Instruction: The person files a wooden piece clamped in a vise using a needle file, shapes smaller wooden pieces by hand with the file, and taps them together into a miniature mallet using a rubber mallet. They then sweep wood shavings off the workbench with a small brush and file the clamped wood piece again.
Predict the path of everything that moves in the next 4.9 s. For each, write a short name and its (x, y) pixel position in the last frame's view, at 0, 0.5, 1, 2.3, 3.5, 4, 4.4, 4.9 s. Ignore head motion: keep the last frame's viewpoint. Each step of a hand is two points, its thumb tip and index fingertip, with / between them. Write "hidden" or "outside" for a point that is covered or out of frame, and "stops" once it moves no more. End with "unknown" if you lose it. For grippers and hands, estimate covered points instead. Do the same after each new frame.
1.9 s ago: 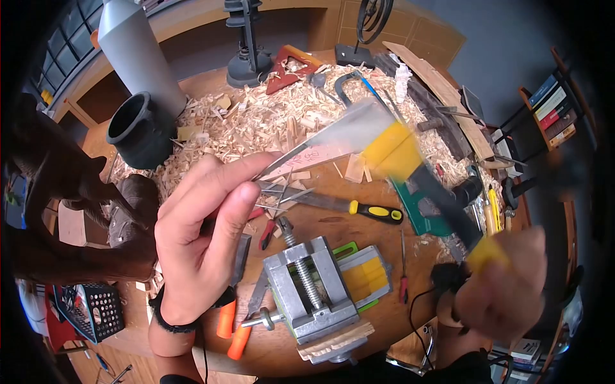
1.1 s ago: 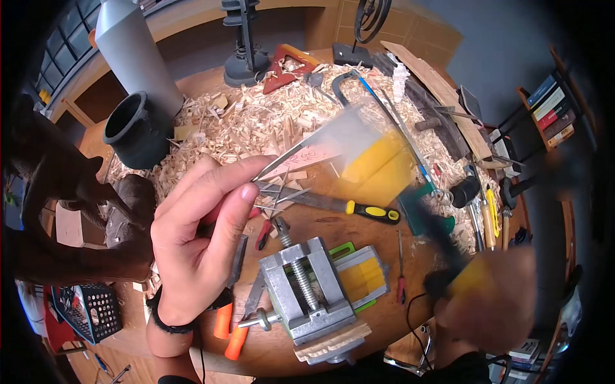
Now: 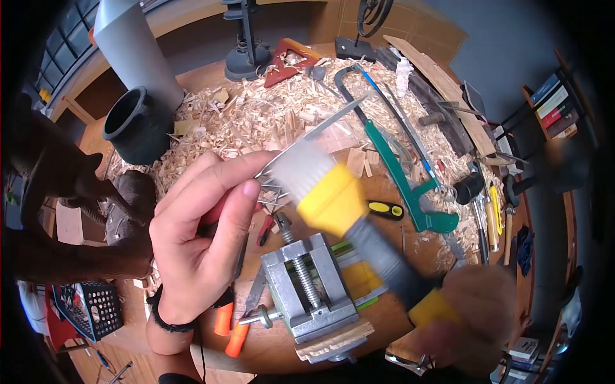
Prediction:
red-handled flat needle file: (269, 166) (270, 168) (272, 168) (276, 183) (317, 259) (310, 261) (299, 259) (234, 192)
yellow and black brush: (367, 237) (374, 233) (361, 238) (454, 136) (486, 193) (483, 192) (474, 189) (475, 195)
left hand: (248, 190)/(262, 160) (247, 192)/(262, 163) (248, 190)/(262, 160) (253, 206)/(271, 183) (294, 267)/(323, 246) (272, 271)/(302, 244) (277, 278)/(273, 240) (218, 203)/(219, 189)
right hand: (491, 262)/(504, 247) (456, 308)/(460, 293) (465, 268)/(472, 267) (504, 193)/(522, 190) (407, 263)/(401, 233) (409, 257)/(412, 236) (402, 260)/(410, 236) (441, 212)/(425, 180)

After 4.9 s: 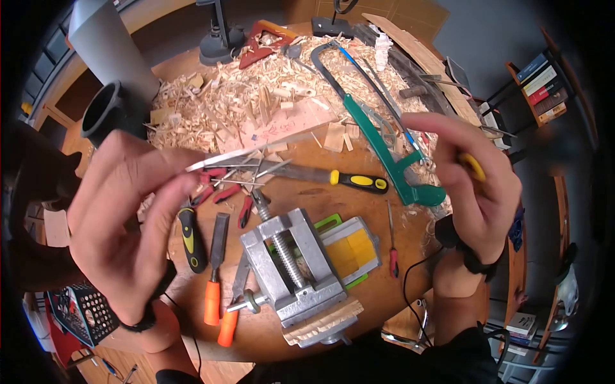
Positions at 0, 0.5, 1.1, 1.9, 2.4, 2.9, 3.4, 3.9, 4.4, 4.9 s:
red-handled flat needle file: (197, 166) (196, 154) (242, 196) (372, 266) (363, 278) (358, 278) (342, 282) (337, 268) (342, 263) (350, 256)
yellow and black brush: (461, 156) (353, 138) (361, 166) (375, 227) stops
left hand: (182, 179)/(182, 163) (171, 169)/(172, 155) (255, 231)/(272, 217) (295, 238)/(296, 210) (308, 238)/(302, 222) (309, 244)/(307, 226) (310, 238)/(310, 223) (304, 234)/(301, 224) (311, 234)/(313, 224) (300, 232)/(299, 223)
right hand: (425, 174)/(404, 141) (382, 166)/(373, 143) (302, 260)/(284, 198) (410, 164)/(382, 204) (360, 212)/(366, 258) (369, 226)/(347, 249) (349, 245)/(332, 242) (352, 237)/(338, 234) (292, 295)/(282, 283) (321, 247)/(309, 238)

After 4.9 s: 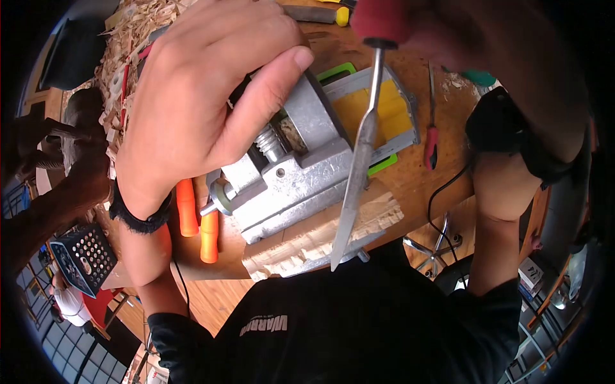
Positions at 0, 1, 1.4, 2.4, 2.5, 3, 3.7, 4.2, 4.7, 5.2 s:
red-handled flat needle file: (375, 96) (392, 95) (352, 140) (346, 138) (354, 120) (374, 114) (359, 138) (350, 137) (374, 106) (398, 97)
left hand: (274, 65)/(274, 54) (278, 68)/(284, 57) (257, 71)/(250, 66) (259, 66)/(257, 64) (268, 59)/(266, 60) (263, 66)/(259, 66) (264, 60)/(269, 50) (246, 68)/(252, 61) (301, 54)/(301, 49) (280, 60)/(283, 55)
right hand: (302, 66)/(281, 61) (326, 93)/(291, 78) (356, 80)/(314, 63) (395, 59)/(348, 39) (403, 59)/(358, 39) (415, 57)/(374, 32) (421, 62)/(383, 34) (419, 61)/(382, 31) (421, 62)/(386, 31) (416, 57)/(383, 25)

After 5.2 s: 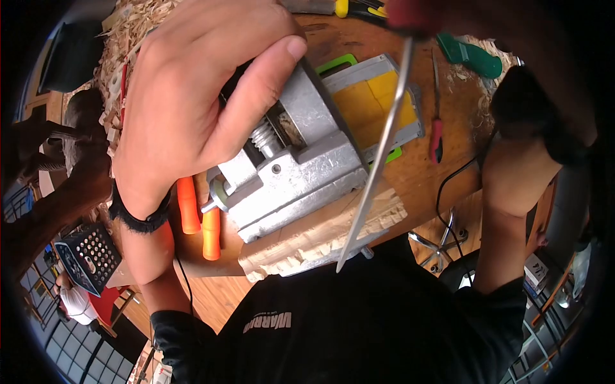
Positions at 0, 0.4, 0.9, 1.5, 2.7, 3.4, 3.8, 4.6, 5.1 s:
red-handled flat needle file: (401, 88) (361, 144) (352, 150) (410, 86) (349, 144) (355, 136) (402, 74) (375, 83) (366, 81)
left hand: (273, 52)/(278, 47) (243, 56)/(249, 60) (247, 49)/(253, 41) (266, 55)/(271, 47) (239, 61)/(255, 51) (270, 46)/(279, 45) (282, 58)/(296, 40) (285, 45)/(289, 40) (262, 50)/(292, 42)
right hand: (419, 46)/(383, 14) (428, 46)/(395, 13) (425, 44)/(393, 11) (421, 28)/outside (431, 20)/outside (430, 8)/outside (436, 5)/outside outside outside

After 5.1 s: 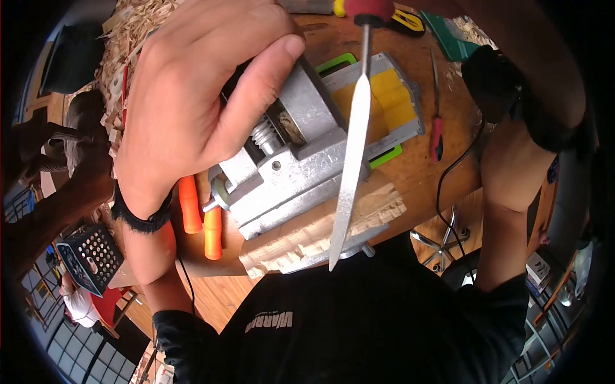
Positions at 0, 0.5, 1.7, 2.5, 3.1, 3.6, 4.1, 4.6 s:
red-handled flat needle file: (364, 79) (371, 68) (344, 141) hidden (553, 53) (385, 73) (365, 136) (362, 154)
left hand: (261, 50)/(290, 41) (278, 45)/(281, 46) (267, 42)/(282, 41) (276, 49)/(274, 46) (276, 49)/(272, 47) (277, 52)/(276, 39) (274, 55)/(273, 40) (269, 59)/(268, 47)

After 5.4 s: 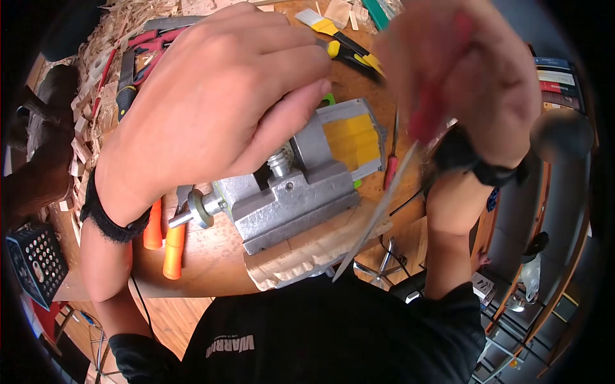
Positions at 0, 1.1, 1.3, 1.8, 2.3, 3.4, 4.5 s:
red-handled flat needle file: (409, 156) (377, 167) (373, 156) (362, 157) (372, 127) (422, 190) (391, 225)
left hand: (300, 87)/(298, 73) (294, 91)/(309, 73) (282, 87)/(298, 68) (298, 88)/(302, 70) (297, 79)/(306, 65) (314, 92)/(297, 85) (310, 98)/(294, 89)
right hand: (419, 93)/(384, 71) (317, 5)/(300, 33) (339, 20)/(318, 39) (279, 94)/(275, 76) (408, 27)/(406, 33) (425, 140)/(412, 110) (391, 167)/(379, 128)

